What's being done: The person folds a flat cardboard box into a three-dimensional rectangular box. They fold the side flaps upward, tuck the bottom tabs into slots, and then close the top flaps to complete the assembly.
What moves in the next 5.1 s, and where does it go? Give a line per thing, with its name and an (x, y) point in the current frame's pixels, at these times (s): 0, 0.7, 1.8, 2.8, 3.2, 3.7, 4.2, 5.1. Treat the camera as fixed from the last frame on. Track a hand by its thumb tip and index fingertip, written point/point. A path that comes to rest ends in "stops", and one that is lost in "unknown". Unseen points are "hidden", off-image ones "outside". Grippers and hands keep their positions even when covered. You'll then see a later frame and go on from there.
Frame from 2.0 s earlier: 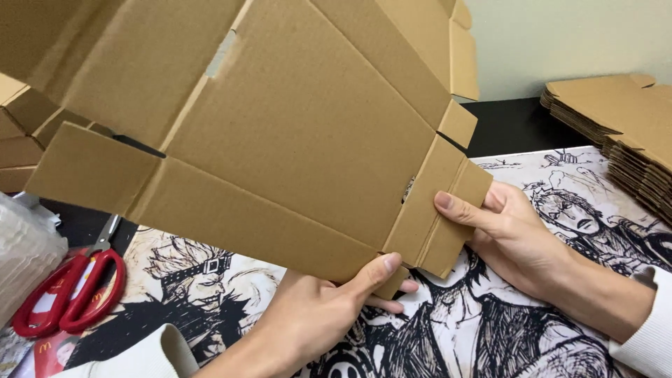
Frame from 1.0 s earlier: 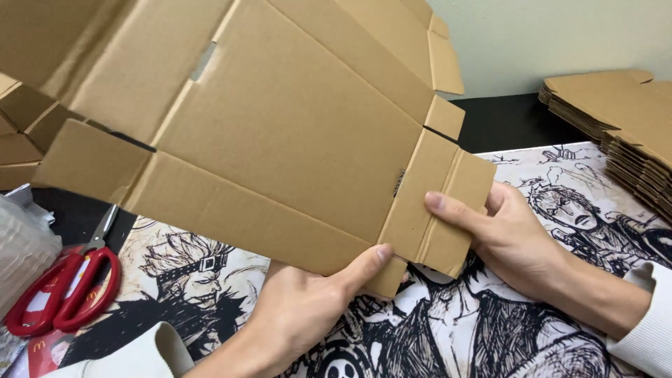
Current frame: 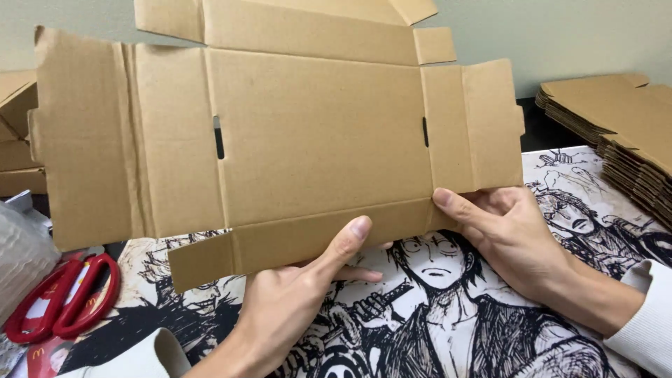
brown die-cut cardboard box blank: (320, 100) (368, 94) (389, 110) (396, 105) (359, 111) (352, 117) (368, 101) (374, 128)
left hand: (352, 252)/(359, 206) (333, 209)/(329, 224) (370, 233)/(355, 211) (376, 233)/(390, 246) (350, 223)/(369, 255) (343, 221)/(359, 269) (339, 210)/(348, 252) (264, 177)/(267, 168)
right hand: (444, 195)/(434, 170) (458, 182)/(447, 177) (448, 191)/(442, 182) (425, 214)/(414, 205) (462, 173)/(458, 168) (458, 178)/(451, 169) (453, 187)/(449, 194) (508, 133)/(489, 141)

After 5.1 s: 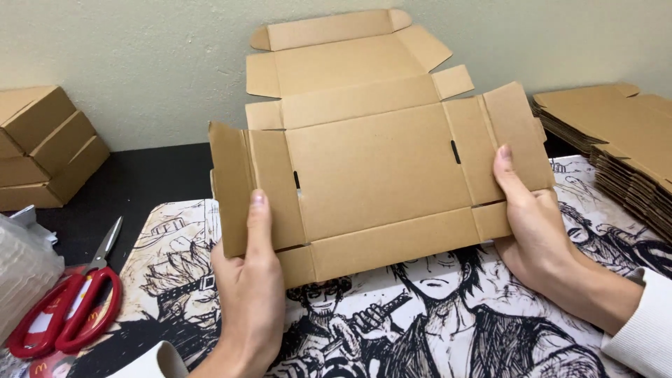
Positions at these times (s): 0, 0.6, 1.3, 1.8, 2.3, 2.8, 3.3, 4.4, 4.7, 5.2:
brown die-cut cardboard box blank: (370, 142) (369, 141) (373, 142) (374, 125) (366, 114) (387, 124) (365, 114) (332, 112) stops
left hand: (262, 191)/(266, 181) (254, 163)/(277, 197) (266, 201)/(281, 195) (332, 220)/(319, 224) (347, 234)/(352, 241) (376, 252)/(394, 275) (345, 233)/(361, 264) (306, 217)/(296, 211) stops
right hand: (499, 145)/(481, 152) (502, 144)/(482, 156) (502, 146)/(483, 156) (491, 152)/(480, 159) (458, 184)/(465, 175) (430, 218)/(416, 207) (453, 189)/(455, 180) (456, 180)/(438, 189) (477, 171)/(446, 181) (474, 176)/(440, 190)

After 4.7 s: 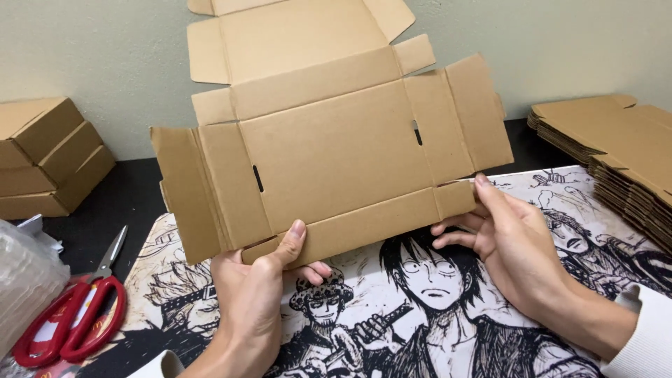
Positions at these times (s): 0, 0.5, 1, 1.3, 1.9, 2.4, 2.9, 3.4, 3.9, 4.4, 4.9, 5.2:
brown die-cut cardboard box blank: (329, 124) (333, 125) (348, 128) (347, 127) (361, 120) (361, 117) (370, 122) (363, 122) (331, 114) (350, 124) (377, 139) (378, 139)
left hand: (306, 223)/(297, 221) (308, 224)/(300, 220) (316, 226)/(312, 232) (315, 225)/(311, 231) (318, 223)/(333, 240) (318, 222)/(321, 237) (320, 224)/(322, 232) (321, 228)/(316, 225) (298, 222)/(298, 224) (311, 226)/(307, 219) (340, 236)/(339, 230) (341, 235)/(338, 228)
right hand: (477, 182)/(446, 191) (473, 187)/(440, 200) (474, 180)/(434, 200) (448, 199)/(439, 214) (456, 197)/(460, 209) (448, 201)/(450, 206) (446, 208)/(446, 209) (443, 209)/(443, 215) (475, 183)/(445, 183) (448, 202)/(414, 235) (475, 179)/(450, 231) (480, 176)/(449, 216)

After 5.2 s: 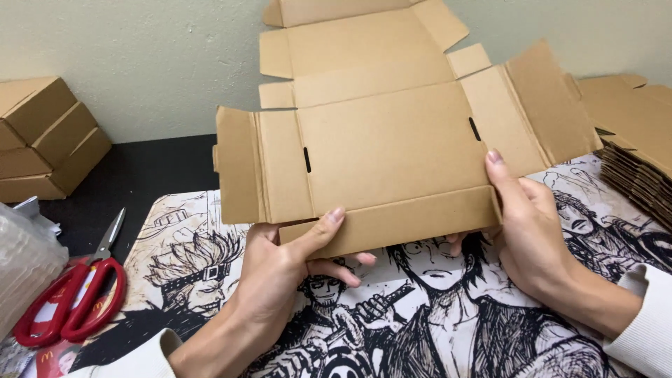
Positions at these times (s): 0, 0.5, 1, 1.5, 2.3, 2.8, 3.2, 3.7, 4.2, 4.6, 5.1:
brown die-cut cardboard box blank: (382, 116) (383, 115) (387, 112) (380, 128) (378, 131) (367, 128) (363, 123) (371, 126) (365, 127) (370, 134) (372, 138)
left hand: (344, 215)/(341, 208) (329, 216)/(365, 215) (297, 200)/(334, 196) (345, 217)/(359, 238) (344, 221)/(342, 191) (323, 209)/(349, 208) (334, 221)/(343, 216) (331, 219)/(332, 208) (323, 214)/(302, 203) (318, 211)/(311, 185) (318, 199)/(323, 171)
right hand: (487, 154)/(454, 197) (483, 153)/(466, 154) (482, 150)/(462, 169) (489, 147)/(463, 164) (478, 160)/(465, 160) (450, 187)/(466, 133) (454, 179)/(457, 129) (463, 178)/(471, 129) (461, 170)/(444, 153) (454, 179)/(450, 161) (453, 180)/(452, 164)

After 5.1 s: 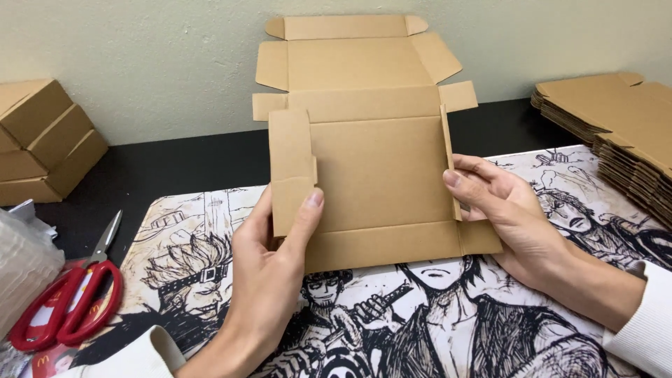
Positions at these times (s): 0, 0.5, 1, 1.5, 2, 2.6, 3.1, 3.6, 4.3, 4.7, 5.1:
brown die-cut cardboard box blank: (368, 136) (363, 142) (367, 143) (369, 143) (374, 156) (370, 171) (375, 191) stops
left hand: (314, 198)/(318, 171) (295, 205)/(303, 174) (306, 202)/(293, 173) (306, 196)/(290, 172) (329, 213)/(300, 187) (300, 205)/(303, 201) (299, 202)/(304, 188) (293, 192)/(302, 187) (294, 192)/(302, 190) (294, 193)/(300, 194) (294, 196)/(302, 183)
right hand: (450, 178)/(448, 162) (448, 182)/(446, 167) (447, 184)/(449, 174) (448, 181)/(450, 173) (459, 169)/(450, 173) (468, 167)/(462, 181) (462, 167)/(446, 169) stops

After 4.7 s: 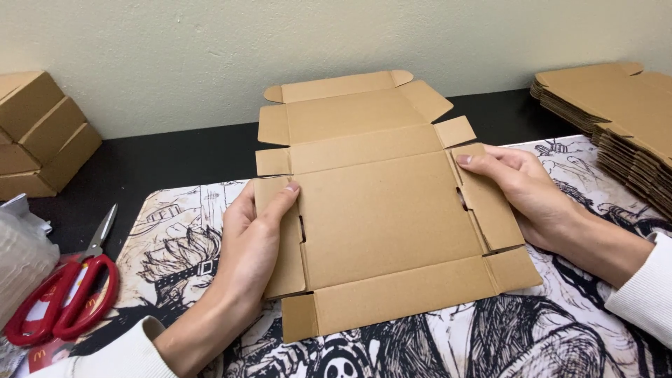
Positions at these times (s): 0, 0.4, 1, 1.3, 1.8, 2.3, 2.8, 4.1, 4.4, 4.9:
brown die-cut cardboard box blank: (374, 186) (374, 186) (374, 188) (375, 189) (381, 207) (377, 217) (369, 218) (373, 240) (390, 246) (387, 251)
left hand: (292, 185)/(298, 185) (291, 188)/(300, 175) (291, 187)/(296, 182) (252, 166)/(295, 171) (293, 185)/(297, 191) (291, 177)/(278, 194) (278, 175)/(273, 202) (306, 163)/(301, 131) (292, 160)/(297, 158) (293, 158)/(282, 115)
right hand: (460, 159)/(445, 160) (460, 160)/(447, 157) (452, 169)/(436, 136) (455, 167)/(438, 134) (459, 170)/(441, 144) (444, 171)/(427, 151) (438, 188)/(428, 133) (430, 123)/(427, 108) (428, 125)/(438, 92) (423, 127)/(418, 101)

